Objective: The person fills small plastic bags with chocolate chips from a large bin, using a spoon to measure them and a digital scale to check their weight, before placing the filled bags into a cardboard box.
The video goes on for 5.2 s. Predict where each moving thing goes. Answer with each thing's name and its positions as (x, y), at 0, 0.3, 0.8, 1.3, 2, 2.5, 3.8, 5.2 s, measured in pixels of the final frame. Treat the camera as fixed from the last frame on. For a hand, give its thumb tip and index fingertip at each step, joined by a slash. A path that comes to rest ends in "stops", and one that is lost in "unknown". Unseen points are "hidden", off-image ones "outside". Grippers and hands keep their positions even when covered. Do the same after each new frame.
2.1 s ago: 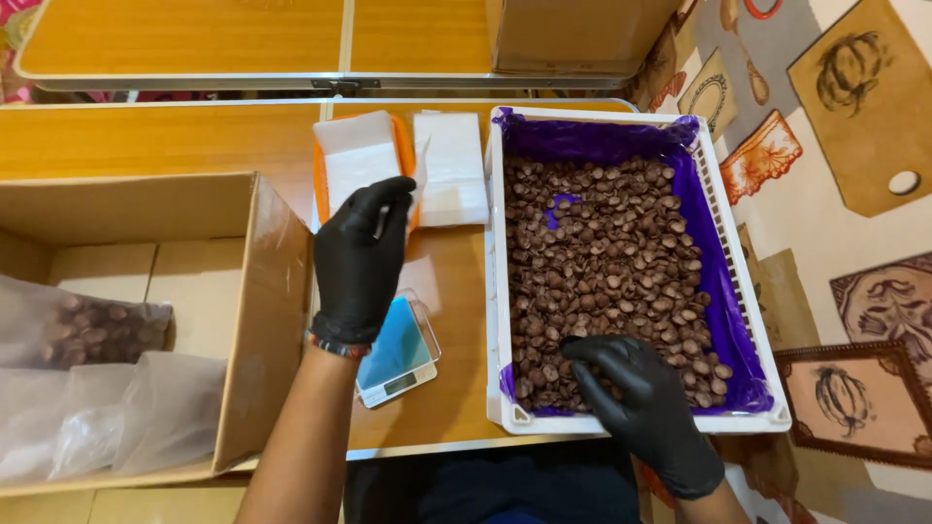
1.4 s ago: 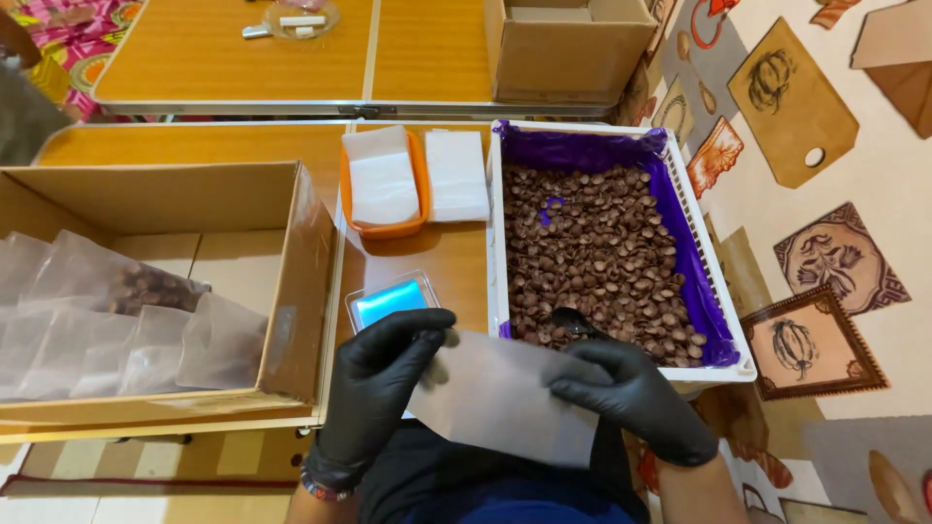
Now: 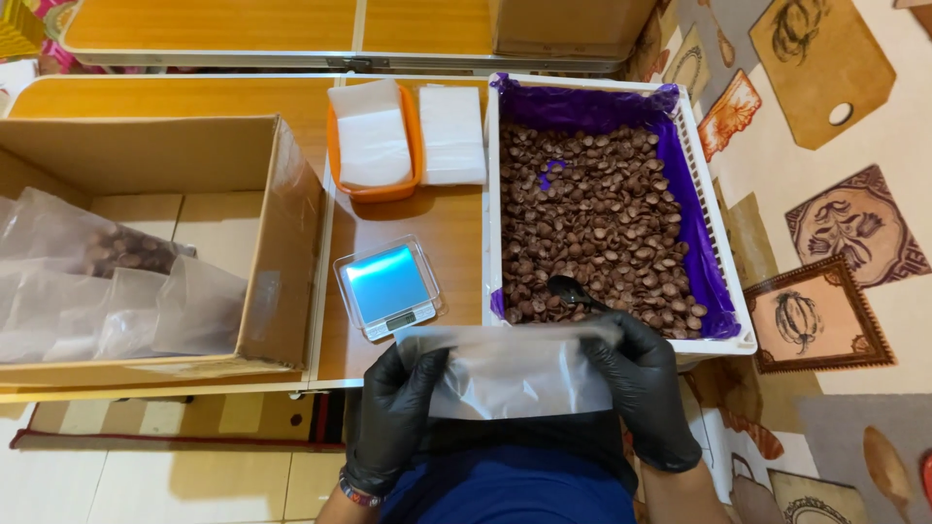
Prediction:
translucent plastic bag: (513, 373) (505, 355) (481, 362) (469, 347) (475, 354) (493, 377) (438, 303) (440, 311)
left hand: (439, 354)/(451, 347) (422, 353)/(399, 305) (475, 358)/(474, 349) (452, 361)/(451, 351) (434, 367)/(440, 346) (459, 391)/(476, 360) (427, 341)/(427, 299) (412, 336)/(401, 347)
right hand: (582, 338)/(583, 342) (580, 325)/(576, 338) (519, 350)/(507, 327) (513, 339)/(504, 314) (518, 345)/(504, 325) (507, 373)/(481, 353) (496, 300)/(459, 277) (488, 322)/(503, 331)

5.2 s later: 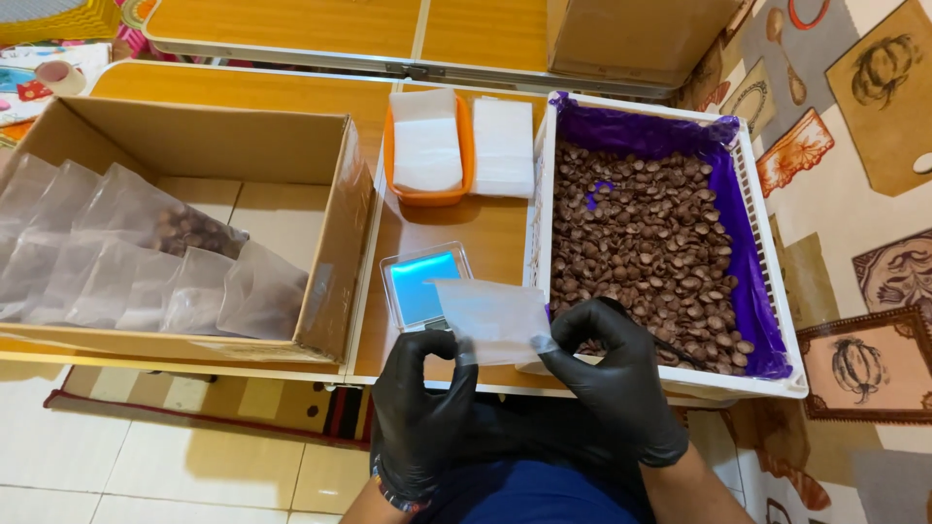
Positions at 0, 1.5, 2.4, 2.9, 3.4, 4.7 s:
translucent plastic bag: (494, 320) (521, 378) (505, 347) (514, 383) (515, 402) (524, 389)
left hand: (464, 342)/(454, 352) (472, 366)/(466, 393) (504, 363)/(509, 343) (481, 336)/(481, 345) (479, 357)/(485, 342) (498, 349)/(499, 345)
right hand: (539, 336)/(555, 347) (570, 358)/(562, 363) (544, 346)/(546, 363) (544, 340)/(532, 321) (551, 377)/(538, 311) (561, 365)/(549, 366)

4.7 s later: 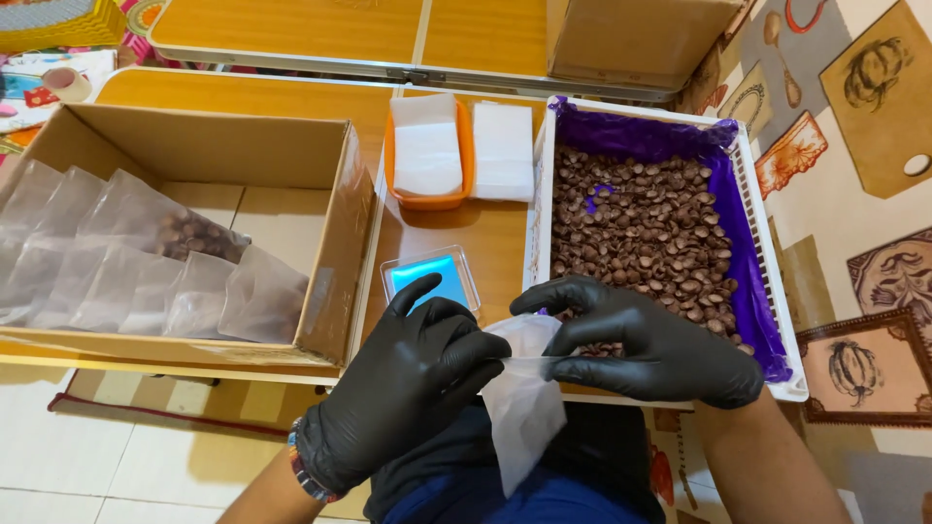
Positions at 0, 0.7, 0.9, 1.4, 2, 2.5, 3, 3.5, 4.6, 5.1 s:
translucent plastic bag: (521, 396) (517, 371) (512, 339) (522, 349) (543, 417) (543, 425) (527, 392) (534, 381) (526, 396) (519, 389)
left hand: (496, 356)/(496, 352) (493, 342)/(476, 297) (495, 368)/(488, 361) (489, 386)/(479, 379) (527, 375)/(535, 360) (526, 389)/(525, 370) (519, 357)/(499, 352) (476, 339)/(489, 343) (492, 356)/(486, 351) (498, 358)/(489, 351)
right hand: (558, 372)/(546, 373) (567, 350)/(553, 345) (561, 338)/(543, 342) (550, 352)/(545, 353) (578, 392)/(558, 393) (577, 384)/(558, 382) (555, 369)/(549, 365) (566, 340)/(569, 360) (547, 368)/(556, 361) (555, 362)/(560, 359)

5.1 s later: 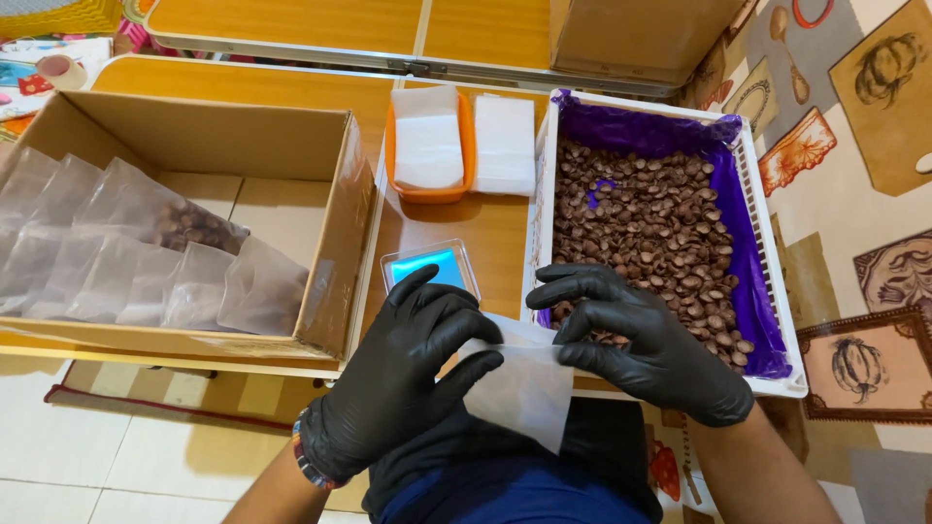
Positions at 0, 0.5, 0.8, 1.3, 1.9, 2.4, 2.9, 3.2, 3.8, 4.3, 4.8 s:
translucent plastic bag: (521, 383) (530, 400) (532, 379) (521, 390) (510, 408) (500, 418) (507, 415) (498, 415) (500, 411) (514, 390) (501, 389)
left hand: (501, 351)/(491, 344) (524, 361)/(512, 351) (517, 370)/(508, 365) (531, 407)/(531, 358) (523, 392)/(510, 359) (513, 365)/(501, 355) (503, 358)/(496, 358) (494, 365)/(509, 368) (507, 370)/(501, 356) (526, 394)/(533, 345) (494, 343)/(493, 351)
right hand: (558, 355)/(562, 353) (548, 384)/(552, 378) (548, 384)/(554, 380) (538, 382)/(544, 372) (543, 379)/(540, 374) (539, 380)/(532, 365) (533, 377)/(539, 352) (530, 385)/(536, 368) (548, 381)/(564, 371) (545, 386)/(552, 373) (541, 391)/(539, 366)

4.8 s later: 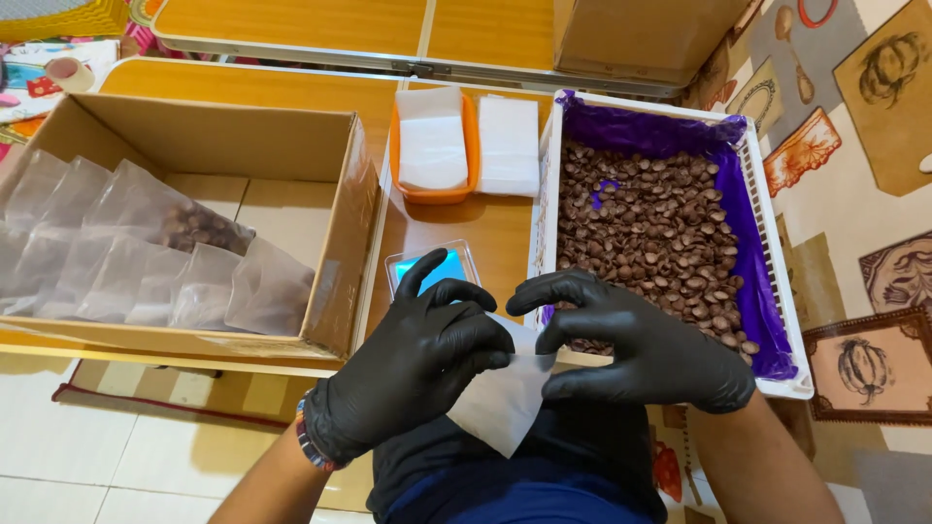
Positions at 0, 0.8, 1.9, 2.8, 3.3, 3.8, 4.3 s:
translucent plastic bag: (507, 389) (517, 368) (521, 378) (536, 412) (513, 373) (520, 351) (517, 349)
left hand: (500, 343)/(499, 351) (507, 361)/(512, 365) (494, 350)/(503, 361) (484, 388)/(494, 387) (476, 362)/(469, 324) (511, 365)/(504, 363) (490, 363)/(487, 346)
right hand: (547, 391)/(545, 365) (538, 373)/(544, 361) (574, 368)/(571, 361) (564, 353)/(537, 355) (575, 335)/(551, 310) (536, 354)/(528, 303) (567, 390)/(547, 378)

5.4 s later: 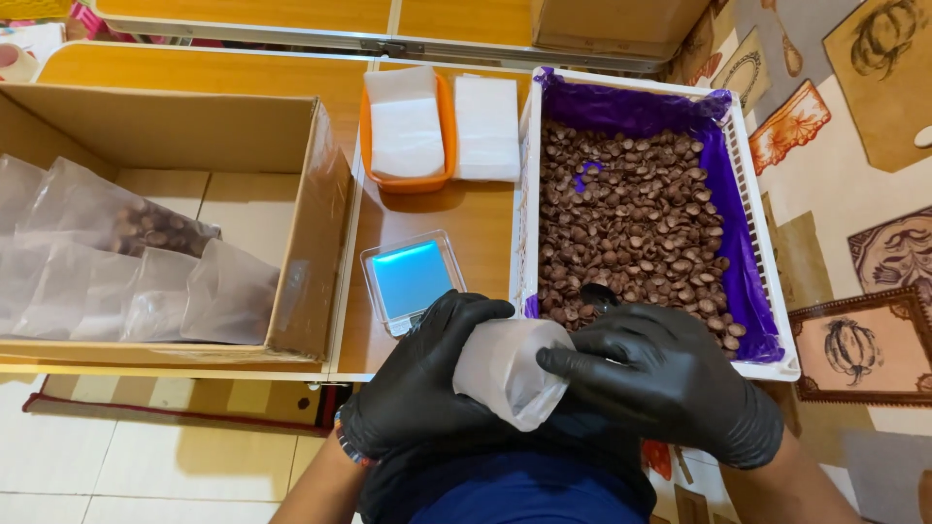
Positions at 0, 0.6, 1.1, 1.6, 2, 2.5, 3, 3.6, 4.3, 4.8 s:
translucent plastic bag: (510, 371) (516, 325) (527, 322) (514, 306) (512, 301) (533, 287) (572, 284) (546, 268) (484, 303) (501, 306)
black plastic spoon: (603, 298) (618, 299) (628, 284) (623, 297) (609, 302) (649, 280) (665, 252) (590, 293) (541, 327) (670, 232)
left hand: (523, 416)/(509, 318) (513, 360)/(511, 270) (530, 358)/(528, 270) (521, 343)/(510, 259) (515, 337)/(505, 252) (516, 322)/(519, 243) (560, 323)/(558, 249) (562, 310)/(534, 256) (402, 317)/(491, 344) (481, 369)/(460, 308)
right hand: (569, 375)/(542, 349) (629, 323)/(629, 312) (636, 316)/(635, 302) (623, 316)/(607, 305) (600, 316)/(582, 310) (661, 295)/(639, 289) (664, 271)/(639, 253) (593, 302)/(582, 290) (543, 315)/(541, 300) (684, 261)/(667, 255)

